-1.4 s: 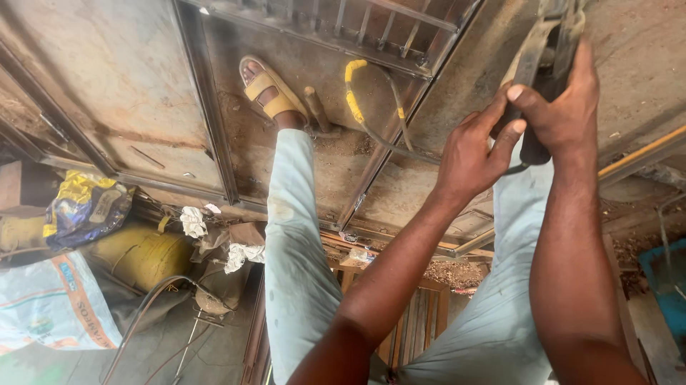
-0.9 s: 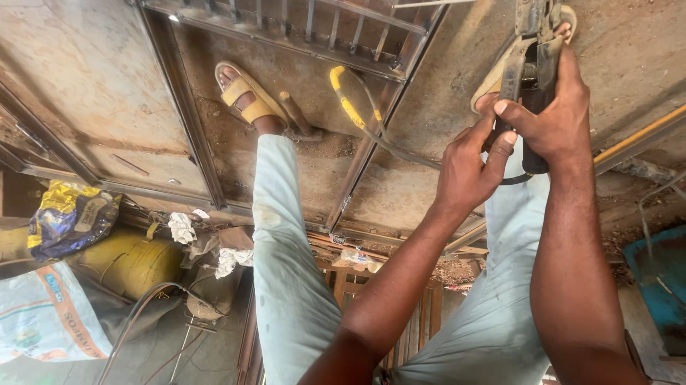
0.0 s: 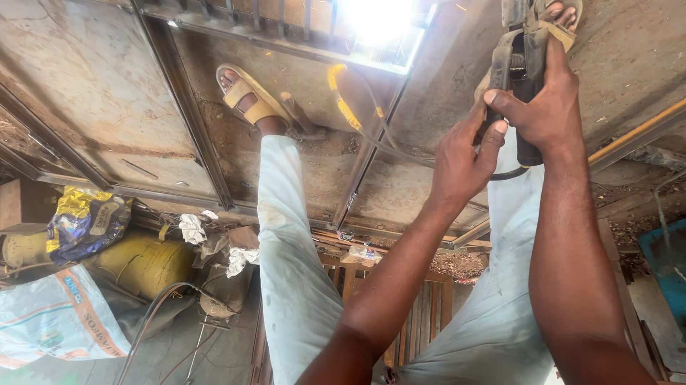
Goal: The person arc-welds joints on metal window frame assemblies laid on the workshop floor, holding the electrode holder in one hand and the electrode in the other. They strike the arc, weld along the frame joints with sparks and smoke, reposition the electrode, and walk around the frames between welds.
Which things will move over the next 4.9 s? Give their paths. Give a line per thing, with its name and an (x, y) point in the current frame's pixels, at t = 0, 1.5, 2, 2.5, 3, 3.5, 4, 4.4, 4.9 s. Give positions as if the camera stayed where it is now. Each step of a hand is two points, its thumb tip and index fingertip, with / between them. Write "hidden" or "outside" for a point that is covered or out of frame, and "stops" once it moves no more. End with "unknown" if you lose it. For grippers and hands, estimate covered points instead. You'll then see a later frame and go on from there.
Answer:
black welding electrode holder with rod and cable: (525, 66) (520, 64) (521, 61) (523, 60) (520, 61) (549, 57) (545, 50) stops
left hand: (505, 123)/(488, 89) (501, 119)/(482, 85) (502, 117)/(484, 84) (503, 116)/(483, 80) (501, 115)/(480, 81) (521, 112)/(501, 78) (521, 102)/(500, 70) stops
right hand: (491, 95)/(526, 46) (489, 92)/(521, 44) (487, 87)/(521, 40) (489, 87)/(515, 40) (487, 89)/(521, 40) (508, 75)/(566, 8) (505, 71)/(540, 32) stops

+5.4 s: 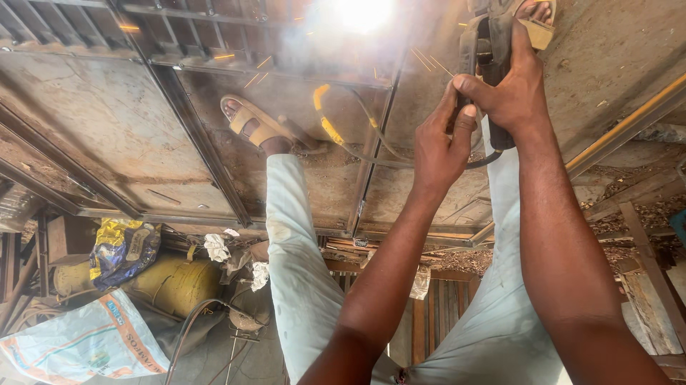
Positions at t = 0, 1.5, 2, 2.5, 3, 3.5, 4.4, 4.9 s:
black welding electrode holder with rod and cable: (491, 56) (494, 60) (491, 59) (490, 59) (487, 57) (494, 53) (509, 63) outside
left hand: (472, 106)/(453, 78) (475, 109)/(456, 79) (471, 109)/(454, 81) (470, 110)/(451, 80) (467, 109)/(449, 79) (474, 106)/(455, 77) (486, 114)/(469, 85) (676, 163)/(668, 106)
right hand: (460, 80)/(488, 34) (464, 80)/(488, 42) (461, 83)/(488, 41) (458, 83)/(486, 39) (455, 81)/(482, 35) (463, 81)/(497, 28) (474, 87)/(517, 29) outside

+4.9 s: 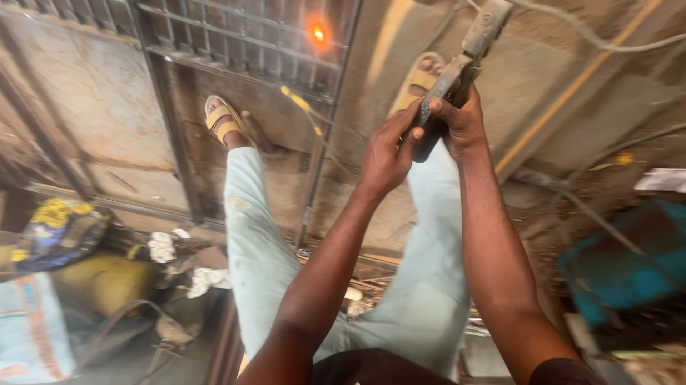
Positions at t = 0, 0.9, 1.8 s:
black welding electrode holder with rod and cable: (459, 77) (335, 145) (281, 210)
left hand: (427, 126)/(422, 95) (391, 188)/(341, 164) (304, 186)/(283, 198)
right hand: (439, 103)/(445, 73) (358, 179)/(352, 141) (493, 166)/(471, 122)

